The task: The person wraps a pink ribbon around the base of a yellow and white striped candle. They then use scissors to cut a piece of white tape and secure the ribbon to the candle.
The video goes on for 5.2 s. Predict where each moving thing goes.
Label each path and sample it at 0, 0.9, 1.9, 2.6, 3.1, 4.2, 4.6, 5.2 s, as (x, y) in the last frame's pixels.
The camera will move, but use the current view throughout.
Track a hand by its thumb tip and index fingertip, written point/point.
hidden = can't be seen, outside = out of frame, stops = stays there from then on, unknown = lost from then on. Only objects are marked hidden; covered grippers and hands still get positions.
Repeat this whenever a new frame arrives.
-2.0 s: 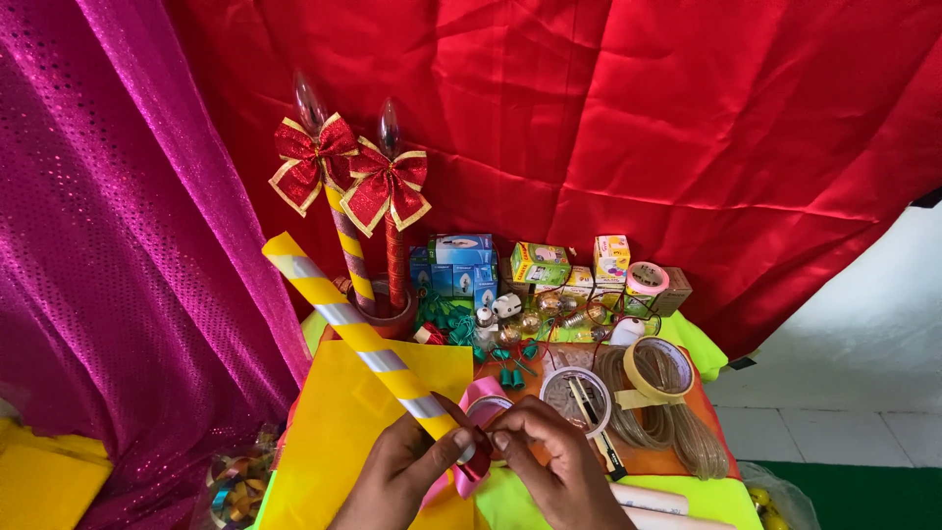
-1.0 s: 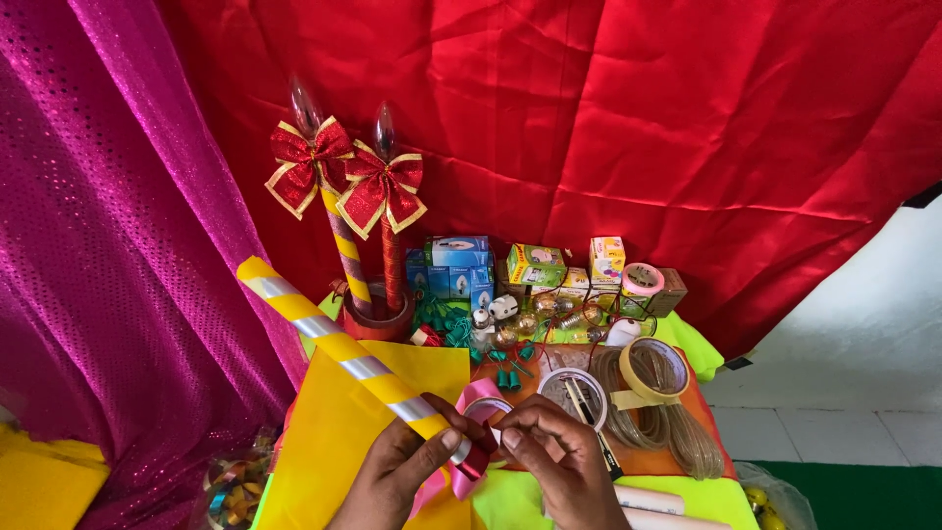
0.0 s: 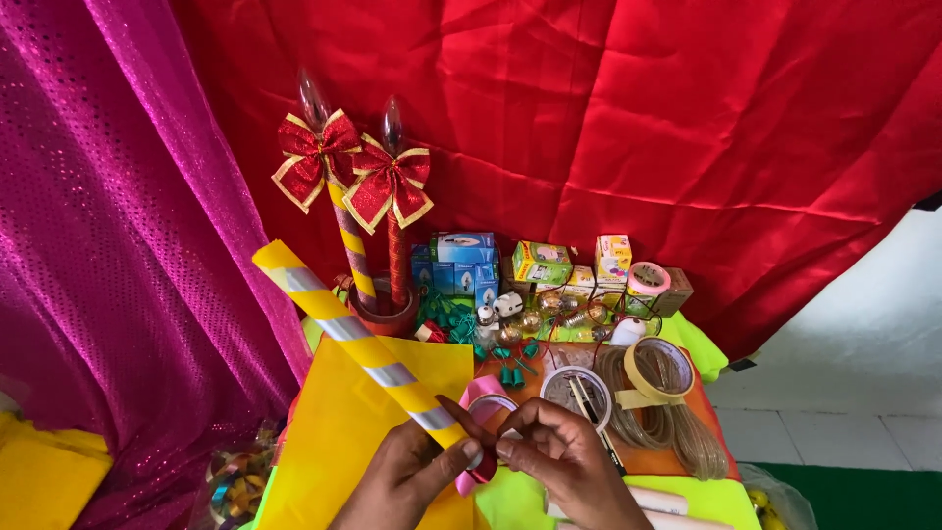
right hand: (500, 445)/(505, 441) (501, 442)/(504, 441) (504, 435)/(507, 440) (505, 435)/(498, 433) (499, 459)/(495, 439) (495, 437)/(495, 444) (496, 434)/(493, 440) (498, 429)/(489, 425)

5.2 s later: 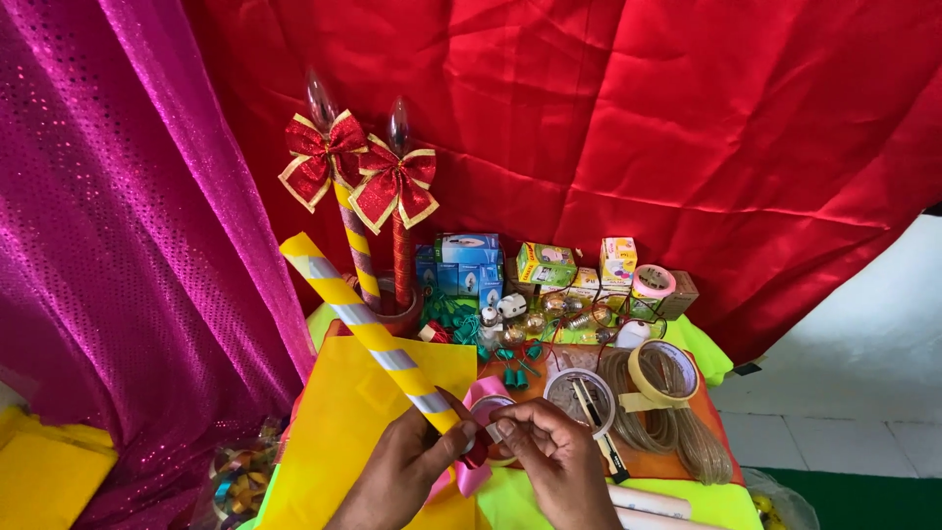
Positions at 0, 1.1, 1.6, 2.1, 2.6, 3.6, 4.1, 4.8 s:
left hand: (471, 425)/(475, 439) (477, 427)/(478, 433) (477, 425)/(476, 436) (480, 434)/(475, 445) (462, 419)/(466, 433) (486, 433)/(486, 435) (483, 439)/(484, 449) (482, 441)/(486, 443)
right hand: (501, 427)/(492, 423) (498, 424)/(501, 411) (490, 434)/(485, 437) (495, 445)/(497, 449) (482, 463)/(475, 456) (508, 440)/(502, 437) (493, 442)/(495, 450) (503, 441)/(497, 442)

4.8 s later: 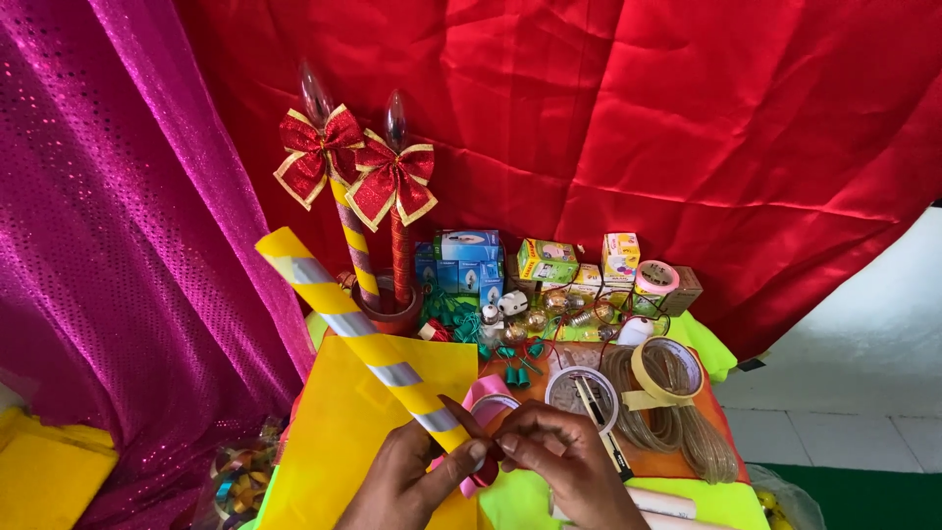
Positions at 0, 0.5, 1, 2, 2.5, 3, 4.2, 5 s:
yellow and white striped candle tube: (378, 356) (366, 365) (362, 367) (408, 358) (402, 367) (398, 350) (380, 347) (392, 346)
left hand: (482, 442)/(487, 443) (475, 441)/(481, 434) (474, 443)/(486, 436) (489, 446)/(484, 434) (486, 440)/(481, 438) (478, 432)/(468, 433) (472, 423)/(472, 435) (476, 427)/(476, 438)
right hand: (504, 441)/(498, 442) (511, 430)/(504, 432) (505, 435)/(504, 432) (495, 440)/(491, 434) (494, 443)/(489, 425) (488, 443)/(493, 434) (490, 425)/(483, 433) (496, 429)/(496, 441)

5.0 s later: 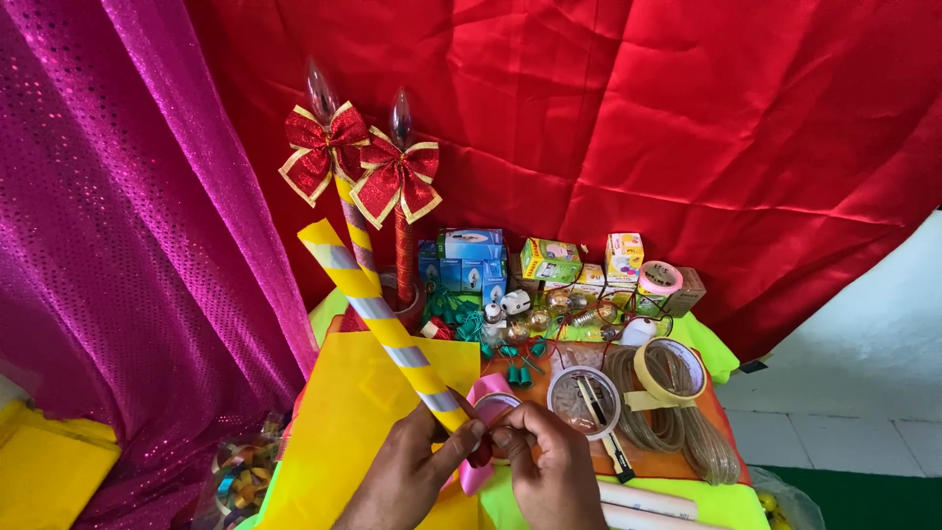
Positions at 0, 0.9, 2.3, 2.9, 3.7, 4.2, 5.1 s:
right hand: (498, 427)/(499, 439) (502, 420)/(495, 423) (494, 433)/(493, 412) (492, 439)/(495, 421) (498, 438)/(510, 421) (507, 435)/(517, 426) (514, 426)/(520, 421)

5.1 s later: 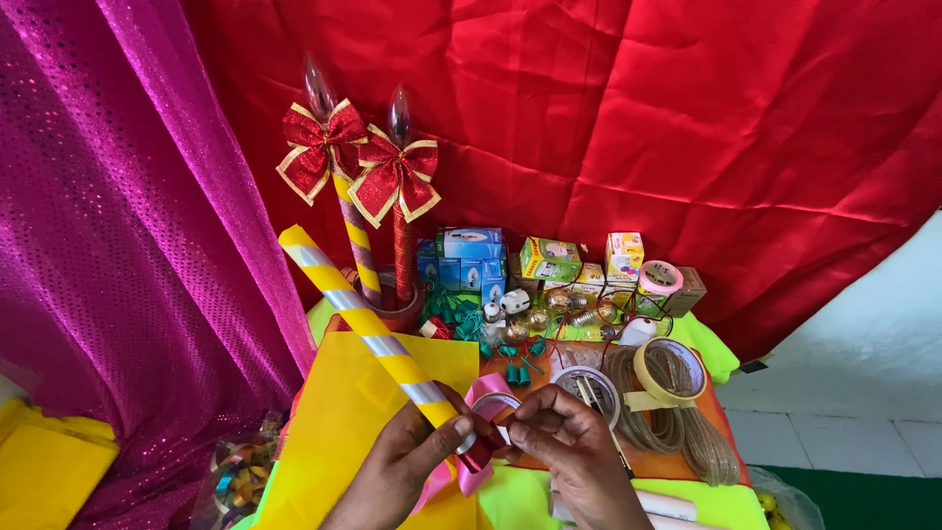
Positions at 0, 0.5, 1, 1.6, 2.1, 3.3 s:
right hand: (513, 427)/(519, 422) (500, 436)/(499, 396) (497, 430)/(495, 407) (496, 428)/(490, 425) (488, 436)/(479, 421) (504, 433)/(507, 440)

